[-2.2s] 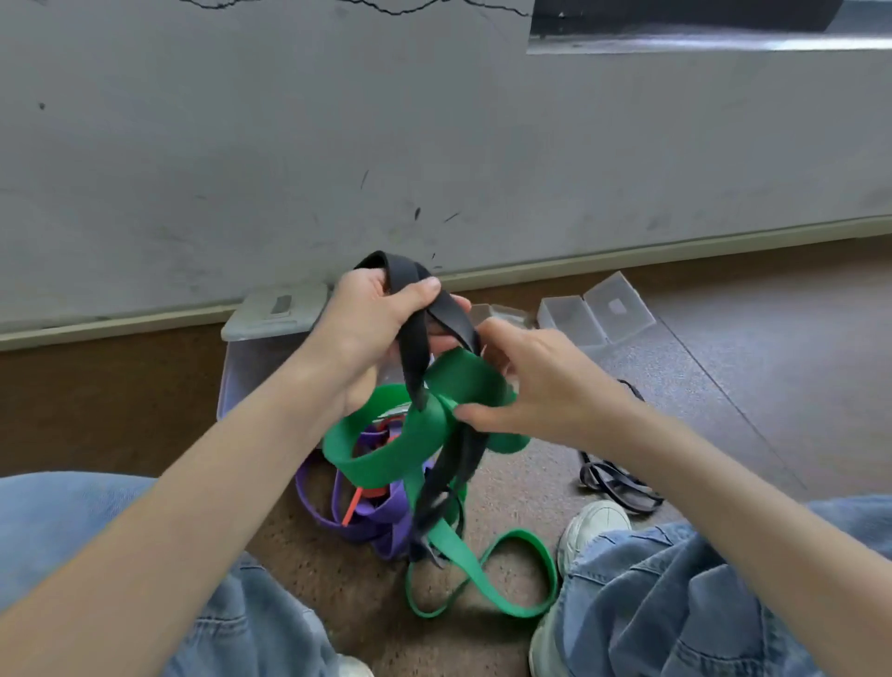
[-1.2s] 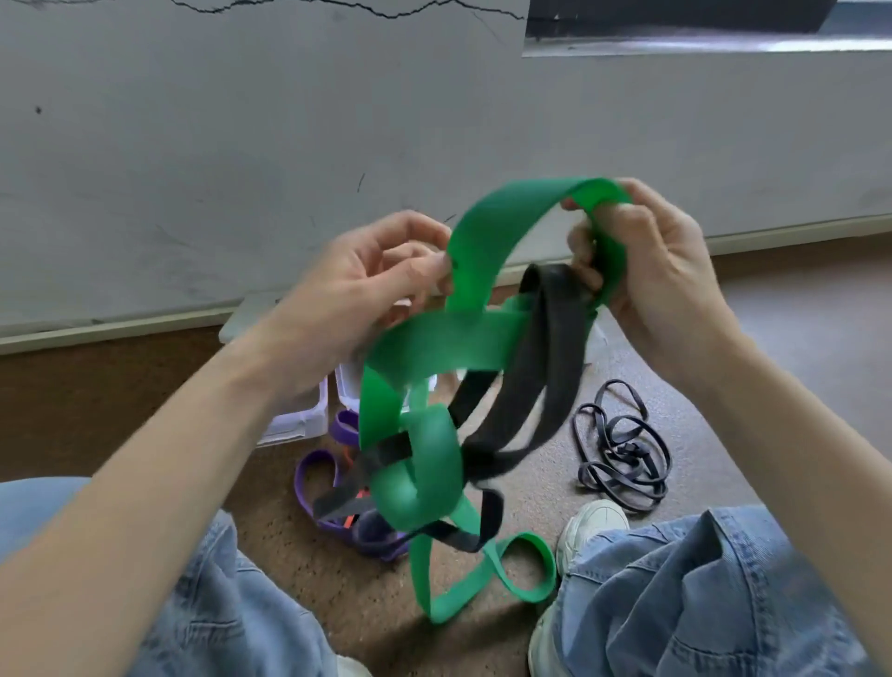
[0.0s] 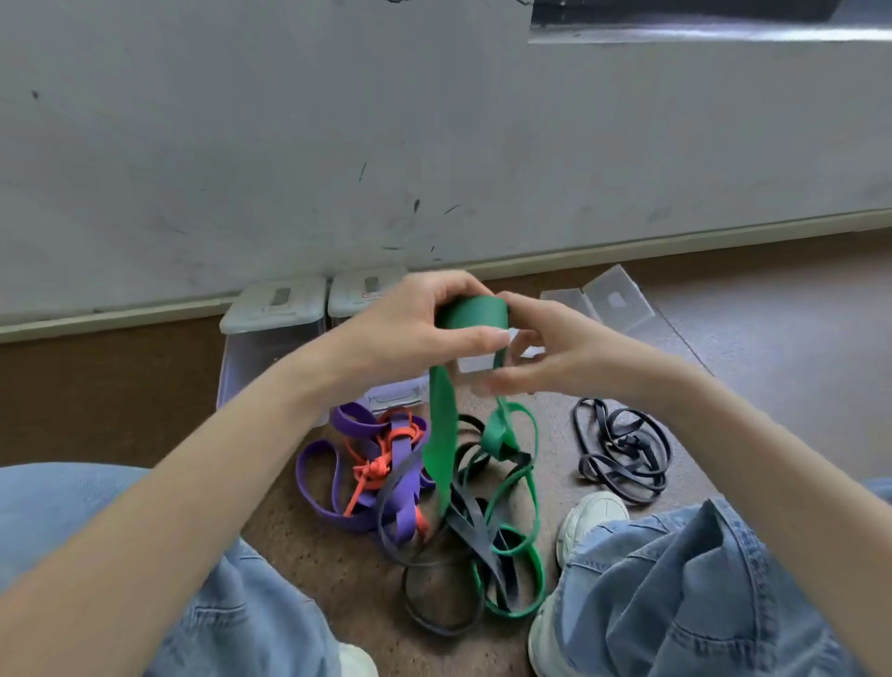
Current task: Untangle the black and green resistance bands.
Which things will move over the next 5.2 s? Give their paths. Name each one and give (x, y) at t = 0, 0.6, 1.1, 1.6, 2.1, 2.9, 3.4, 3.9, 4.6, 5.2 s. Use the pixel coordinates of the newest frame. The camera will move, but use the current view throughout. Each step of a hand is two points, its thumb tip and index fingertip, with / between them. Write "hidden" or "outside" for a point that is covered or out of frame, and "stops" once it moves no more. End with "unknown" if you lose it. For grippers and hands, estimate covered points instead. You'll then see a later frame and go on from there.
green resistance band: (467, 426) (464, 386) (431, 442) (408, 453) (436, 478) (456, 359) (465, 432) (458, 482) (508, 415) (423, 464)
black resistance band: (467, 537) (496, 539) (403, 572) (417, 566) (429, 585) (409, 479) (429, 502) (413, 533) (450, 555) (423, 572)
left hand: (509, 336)/(511, 314) (496, 359)/(493, 361) (473, 377)/(457, 369) (427, 420)/(418, 396) (467, 426)/(472, 402) (446, 255)/(450, 310) (471, 313)/(423, 353) (478, 397)/(466, 388) (500, 419)/(498, 414) (448, 408)/(465, 381)
right hand: (467, 380)/(463, 337) (572, 222)/(560, 243) (521, 414)/(502, 344) (536, 433)/(523, 327) (466, 423)/(458, 343) (531, 365)/(538, 341) (523, 346)/(508, 268) (486, 409)/(465, 326) (518, 322)/(497, 294) (484, 424)/(464, 341)

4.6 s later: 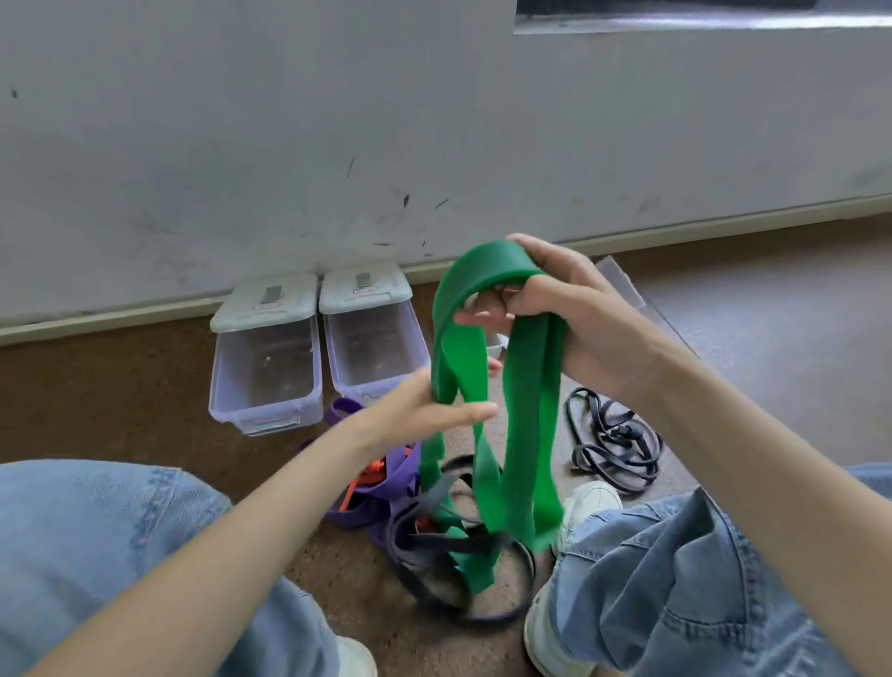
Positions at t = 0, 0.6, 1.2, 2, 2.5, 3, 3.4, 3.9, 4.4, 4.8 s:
green resistance band: (495, 405) (412, 456) (425, 359) (486, 424) (464, 422) (523, 409) (481, 436) (435, 436) (441, 481) (453, 487)
black resistance band: (439, 544) (414, 562) (433, 552) (428, 474) (349, 493) (450, 453) (426, 479) (466, 443) (506, 381) (504, 346)
left hand: (489, 410)/(487, 405) (437, 401)/(453, 373) (417, 375)/(426, 368) (464, 360)/(452, 326) (457, 338)/(444, 346) (454, 401)/(464, 369) (432, 325)/(431, 348) (445, 316)/(448, 320) (397, 404)/(362, 413) (476, 399)/(476, 364)
right hand: (500, 312)/(478, 284) (470, 414)/(451, 333) (522, 299)/(516, 290) (474, 341)/(463, 316) (459, 390)/(445, 321) (534, 295)/(522, 295) (511, 341)/(501, 340) (446, 433)/(437, 377) (533, 252)/(520, 235) (537, 230)/(518, 204)

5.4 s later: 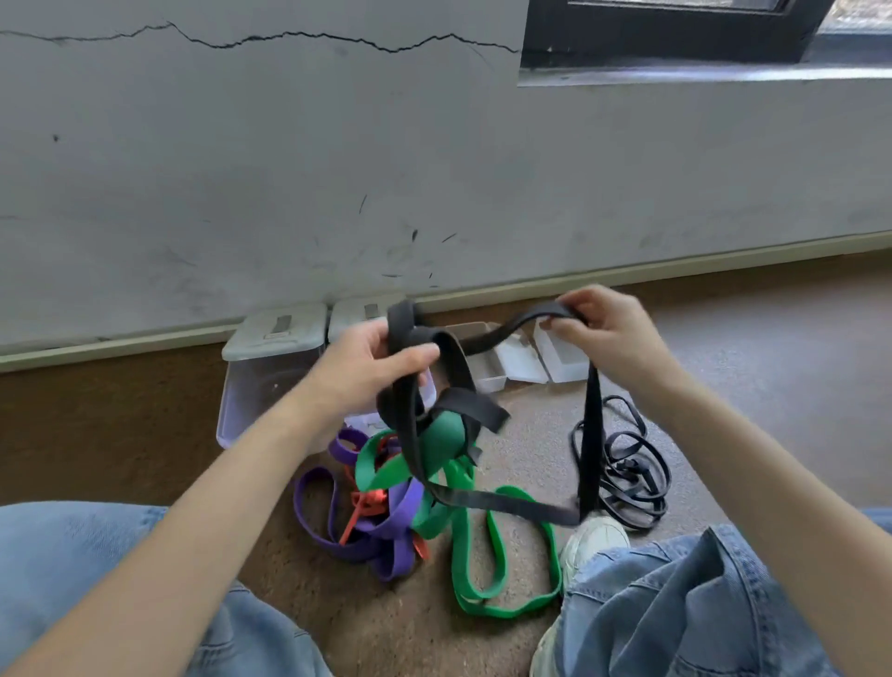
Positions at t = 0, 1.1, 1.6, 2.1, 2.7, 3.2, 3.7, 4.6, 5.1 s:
green resistance band: (457, 503) (413, 528) (446, 524) (454, 519) (447, 436) (465, 474) (455, 561) (469, 542) (469, 542)
black resistance band: (453, 391) (428, 450) (478, 453) (479, 457) (448, 464) (451, 453) (473, 414) (475, 447) (525, 423)
left hand: (435, 350)/(431, 351) (415, 294)/(392, 329) (459, 391)/(439, 388) (458, 439)/(441, 417) (402, 351)/(428, 336) (417, 402)/(423, 387) (480, 434)/(496, 427) (454, 334)/(475, 367) (451, 340)/(446, 333)
right hand: (545, 325)/(547, 306) (492, 392)/(506, 334) (497, 320)/(488, 320) (511, 317)/(521, 310) (471, 422)/(468, 409) (530, 295)/(524, 304) (555, 277)/(538, 283) (465, 352)/(448, 376) (552, 304)/(538, 322)

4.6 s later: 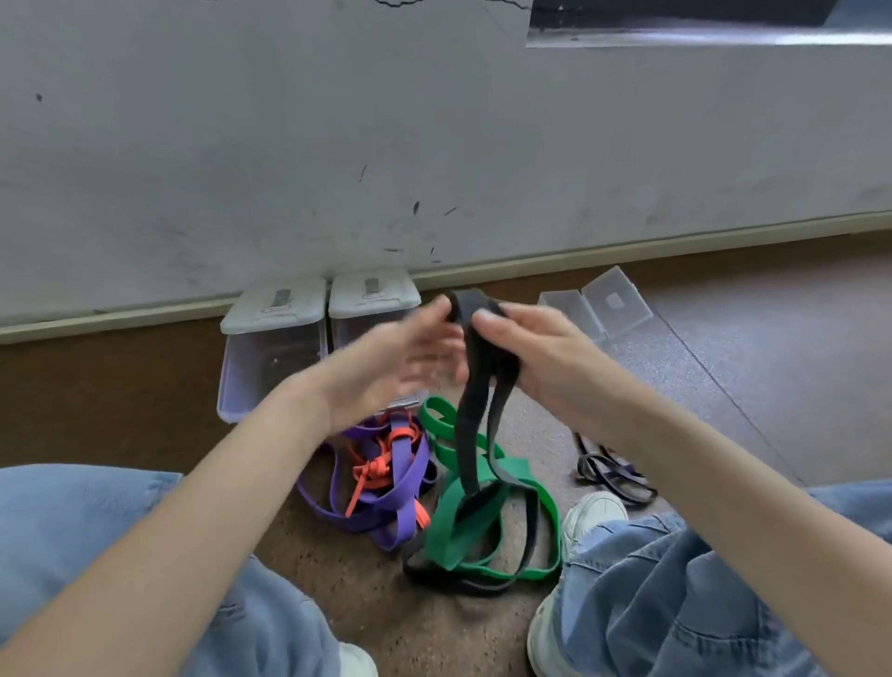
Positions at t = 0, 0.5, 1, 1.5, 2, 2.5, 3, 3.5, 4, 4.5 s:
green resistance band: (474, 516) (474, 516) (465, 526) (444, 504) (441, 505) (406, 527) (429, 521) (423, 504) (406, 454) (439, 529)
black resistance band: (481, 419) (532, 395) (457, 392) (477, 438) (507, 379) (434, 454) (492, 402) (541, 405) (549, 407) (498, 452)
left hand: (461, 303)/(480, 338) (457, 308)/(452, 301) (496, 412)/(480, 428) (474, 409)/(470, 409) (466, 388)/(448, 413) (466, 370)/(447, 374) (463, 453)/(467, 453) (469, 397)/(488, 371) (420, 283)/(414, 293) (476, 381)/(493, 354)
right hand: (472, 322)/(454, 346) (561, 274)/(547, 292) (566, 271)/(542, 288) (468, 430)/(453, 383) (520, 291)/(526, 297) (448, 418)/(441, 365) (527, 265)/(572, 300) (508, 324)/(500, 339) (537, 354)/(543, 323) (468, 387)/(462, 384)

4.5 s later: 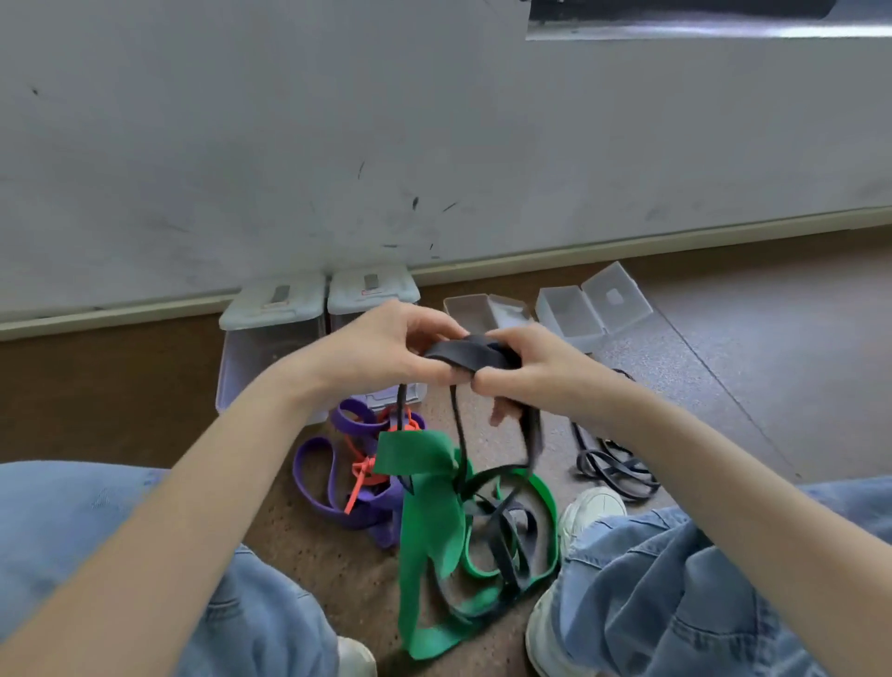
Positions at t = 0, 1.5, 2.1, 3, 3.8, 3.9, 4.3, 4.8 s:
green resistance band: (435, 523) (445, 409) (469, 335) (507, 372) (456, 378) (440, 381) (487, 381) (472, 387)
black resistance band: (495, 447) (491, 479) (490, 456) (485, 497) (481, 463) (463, 479) (473, 507) (458, 524)
left hand: (473, 376)/(490, 349) (445, 393)/(449, 359) (426, 272)/(413, 238) (533, 410)/(525, 352) (459, 259)/(474, 272) (457, 266)/(475, 279) (515, 353)/(517, 324) (453, 239)/(477, 269)
right hand: (466, 382)/(460, 379) (497, 328)/(492, 325) (538, 266)/(524, 259) (512, 253)/(522, 261) (499, 290)/(464, 320) (459, 378)/(440, 352) (509, 289)/(488, 284) (454, 400)/(445, 369)

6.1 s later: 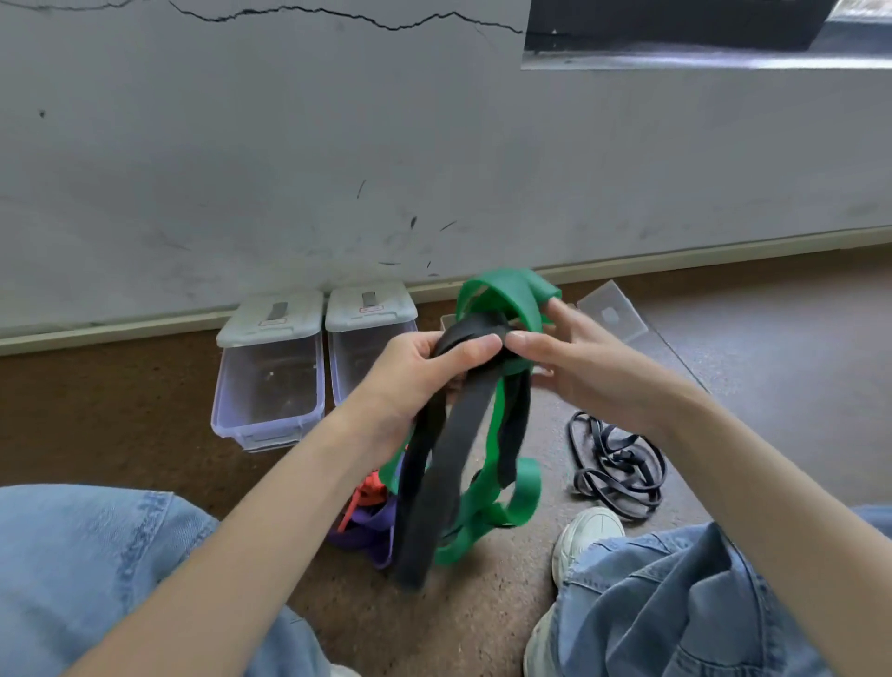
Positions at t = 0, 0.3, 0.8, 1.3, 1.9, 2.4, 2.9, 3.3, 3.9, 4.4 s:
green resistance band: (495, 433) (502, 448) (475, 470) (450, 528) (463, 500) (450, 491) (453, 478) (457, 464) (475, 454) (449, 486)
black resistance band: (449, 440) (459, 441) (446, 435) (428, 350) (441, 325) (396, 309) (404, 325) (467, 395) (485, 392) (449, 445)
left hand: (502, 350)/(502, 364) (505, 367)/(474, 377) (504, 364)/(493, 360) (472, 274)/(448, 284) (453, 325)/(447, 331) (393, 272)/(390, 282) (401, 284)/(397, 309) (443, 355)/(417, 350) (501, 371)/(455, 322) (445, 394)/(440, 383)
right hand: (507, 340)/(487, 303) (495, 356)/(488, 345) (493, 346)/(486, 336) (455, 443)/(436, 379) (520, 295)/(496, 283) (497, 430)/(517, 418) (490, 339)/(490, 345) (522, 293)/(524, 301) (506, 299)/(503, 327) (523, 367)/(531, 334)

